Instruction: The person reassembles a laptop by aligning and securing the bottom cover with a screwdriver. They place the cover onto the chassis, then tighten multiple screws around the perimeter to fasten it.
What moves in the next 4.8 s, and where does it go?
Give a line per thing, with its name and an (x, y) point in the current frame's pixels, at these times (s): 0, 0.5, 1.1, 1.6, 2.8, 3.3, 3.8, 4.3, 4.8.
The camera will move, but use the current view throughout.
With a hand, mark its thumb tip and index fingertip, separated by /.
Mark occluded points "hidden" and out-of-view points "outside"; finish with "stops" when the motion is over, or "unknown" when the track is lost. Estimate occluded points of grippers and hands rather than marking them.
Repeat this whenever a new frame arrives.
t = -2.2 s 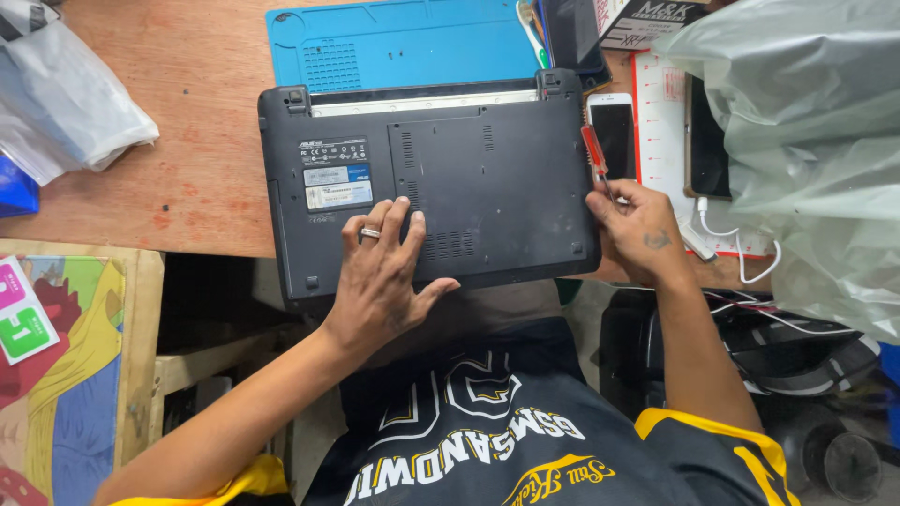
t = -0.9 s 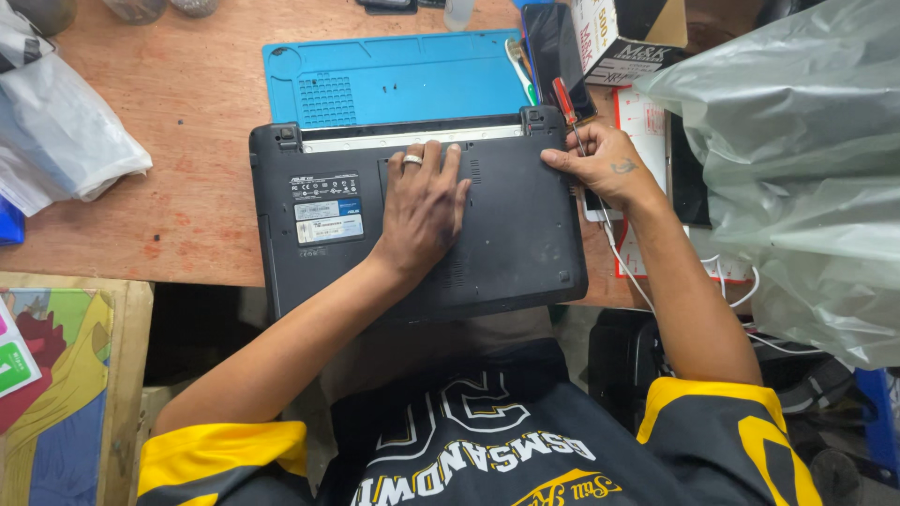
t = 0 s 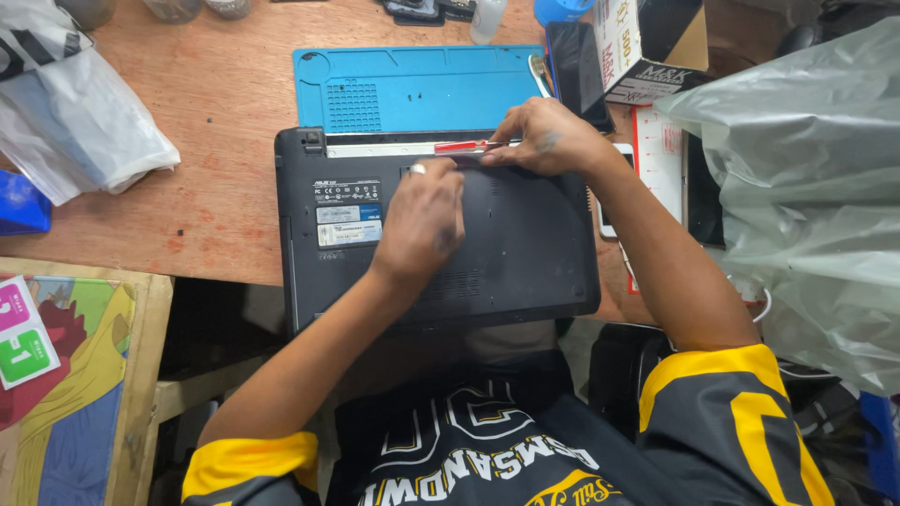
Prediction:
red-handled screwdriver: (481, 145) (430, 144) (421, 133) (416, 137) (490, 143) (478, 134) (588, 118) (586, 135) (584, 140)
left hand: (458, 194)/(458, 188) (463, 336)/(459, 252) (461, 334)/(448, 252) (463, 336)/(448, 250) (451, 333)/(428, 265) (464, 331)/(419, 263) (455, 334)/(429, 280) stops
right hand: (484, 165)/(489, 148) (443, 171)/(456, 157) (438, 167)/(467, 155) (439, 176)/(464, 155) (508, 167)/(516, 152) (498, 168)/(508, 150) (580, 147)/(590, 146) (569, 169)/(576, 166) (566, 165)/(574, 178)

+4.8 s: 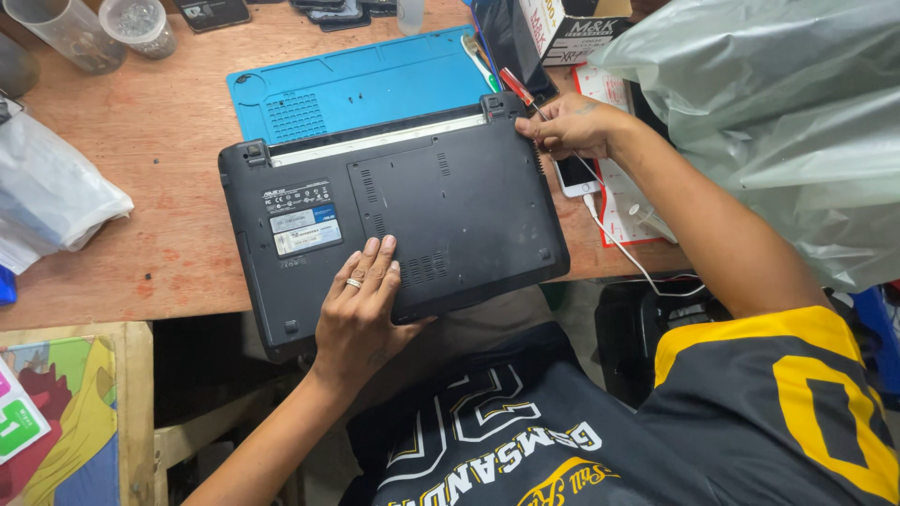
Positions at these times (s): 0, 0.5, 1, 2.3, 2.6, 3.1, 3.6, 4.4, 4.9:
red-handled screwdriver: (530, 101) (534, 107) (539, 131) (555, 200) (558, 194) (470, 43) (286, 36) (278, 7) (267, 12)
left hand: (433, 315)/(393, 265) (438, 312)/(401, 261) (437, 314)/(402, 261) (444, 308)/(443, 292) (441, 307)/(442, 296) (286, 195)/(285, 188) (308, 206)/(308, 194) (306, 207)/(306, 196) (283, 176)/(270, 170)
right hand: (517, 130)/(529, 142) (527, 158)/(529, 146) (542, 190)/(536, 169) (546, 256)/(576, 224) (546, 243)/(573, 216) (432, 64)/(438, 54) (270, 45)/(274, 37) (261, 23)/(266, 12) (257, 21)/(257, 13)

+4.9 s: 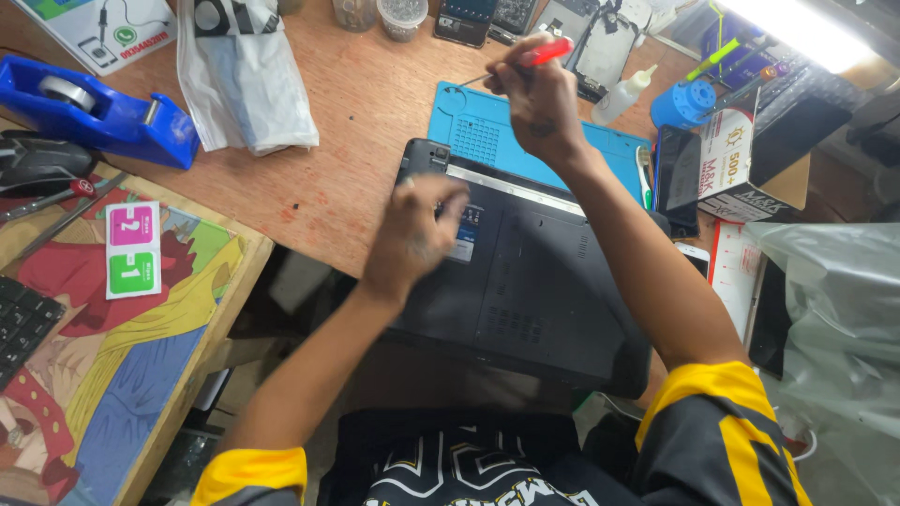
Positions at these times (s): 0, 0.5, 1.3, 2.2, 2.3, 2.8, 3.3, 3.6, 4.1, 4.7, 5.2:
red-handled screwdriver: (520, 62) (652, 137) (746, 230) (860, 289) (855, 289) (876, 278) (868, 273) (867, 270) (801, 220) (784, 222) (780, 222)
small black screw: hidden hidden hidden (654, 243) (656, 246) (676, 267) (678, 275) (689, 275) (686, 262) (682, 248) (680, 248)
left hand: (465, 196)/(455, 184) (506, 136)/(515, 118) (520, 187)/(535, 182) (646, 247)/(659, 237) (654, 253)/(665, 237) (667, 261)/(696, 251) (671, 273)/(706, 259) (679, 272)/(714, 259) (649, 243)/(705, 223) (645, 224)/(689, 197) (644, 223)/(677, 207)
right hand: (507, 63)/(513, 59) (624, 130)/(641, 125) (714, 219)/(739, 214) (815, 277)/(833, 275) (813, 276)/(829, 274) (823, 272)/(836, 269) (819, 268)/(824, 270) (809, 268)/(827, 262) (761, 219)/(779, 228) (752, 220)/(763, 218) (749, 219)/(758, 222)

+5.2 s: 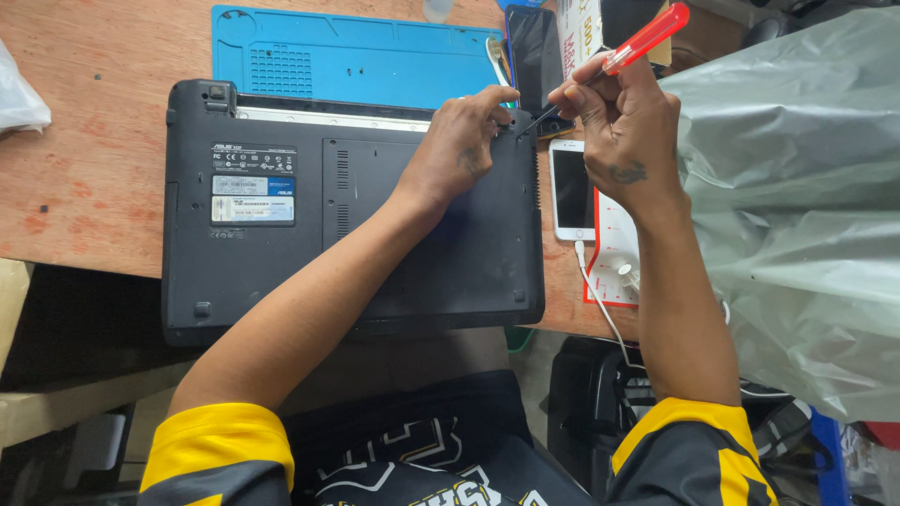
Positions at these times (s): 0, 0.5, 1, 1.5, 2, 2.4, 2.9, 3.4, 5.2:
red-handled screwdriver: (602, 72) (600, 66) (594, 54) (599, 57) (602, 55) (610, 59) (607, 63) (596, 57) (607, 64)
left hand: (489, 123)/(514, 93) (492, 120)/(516, 94) (542, 111)/(548, 99) (555, 113)/(565, 100) (556, 110)/(563, 106) (550, 117)/(561, 112) (560, 115)/(557, 104) (550, 116)/(563, 108) (559, 106)/(570, 106)
right hand: (572, 80)/(582, 80) (569, 84)/(586, 84) (560, 97)/(553, 79) (532, 82)/(573, 94) (636, 29)/(639, 24) (618, 24)/(636, 25) (627, 21)/(653, 35) (639, 28)/(644, 27) (609, 38)/(619, 57)

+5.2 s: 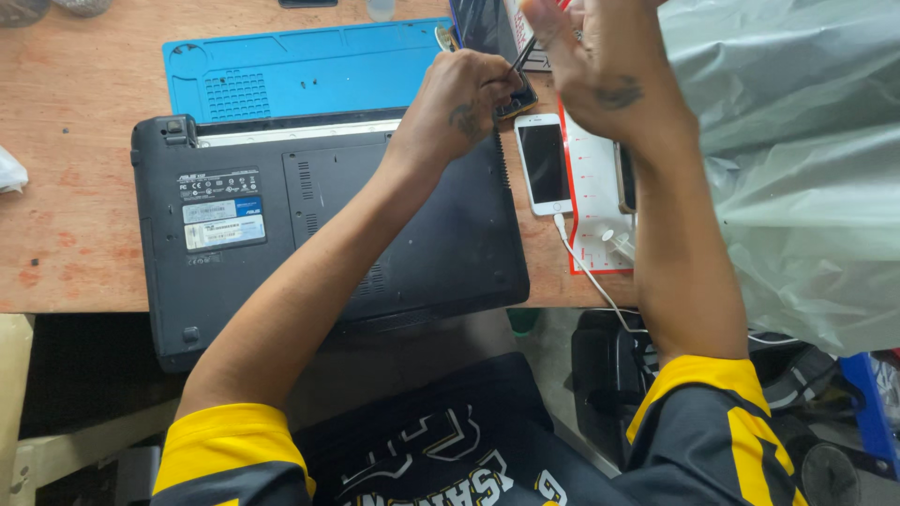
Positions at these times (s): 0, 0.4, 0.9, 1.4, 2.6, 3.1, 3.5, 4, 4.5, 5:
red-handled screwdriver: (541, 31) (543, 22) (517, 26) (516, 25) (508, 87) (481, 89) (458, 73) (442, 79) (421, 68) (413, 40)
left hand: (508, 81)/(520, 79) (508, 80)/(520, 79) (209, 17)/(216, 2) (190, 36)/(187, 36) (389, 124)/(386, 114) (385, 117)/(388, 118) (380, 104)/(378, 104) stops
right hand: (537, 4)/(554, 22) (528, 5)/outside outside outside (507, 77)/(541, 17) (474, 77)/(505, 18) (458, 54)/outside (443, 56)/(474, 1) (417, 51)/outside (398, 32)/outside

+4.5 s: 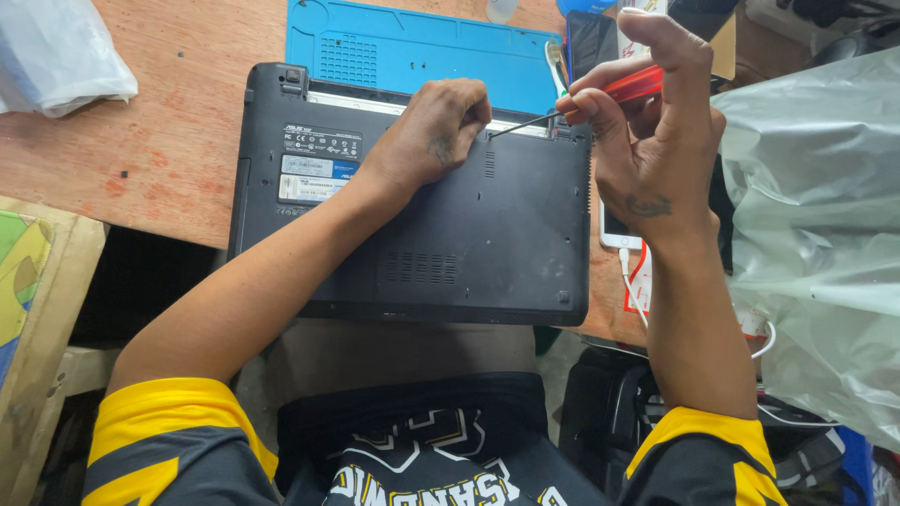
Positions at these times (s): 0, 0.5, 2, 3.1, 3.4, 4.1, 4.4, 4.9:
red-handled screwdriver: (581, 105) (579, 78) (537, 54) (544, 57) (536, 50) (559, 56) (558, 54) (548, 55)
left hand: (483, 120)/(481, 118) (484, 119)/(484, 116) (501, 116)/(502, 111) stops
right hand: (581, 89)/(636, 34) (565, 67)/outside (516, 84)/(521, 74) (530, 58)/(545, 46) (529, 53)/(568, 22) outside/(599, 6) (586, 13)/(584, 19) (576, 25)/(561, 32)

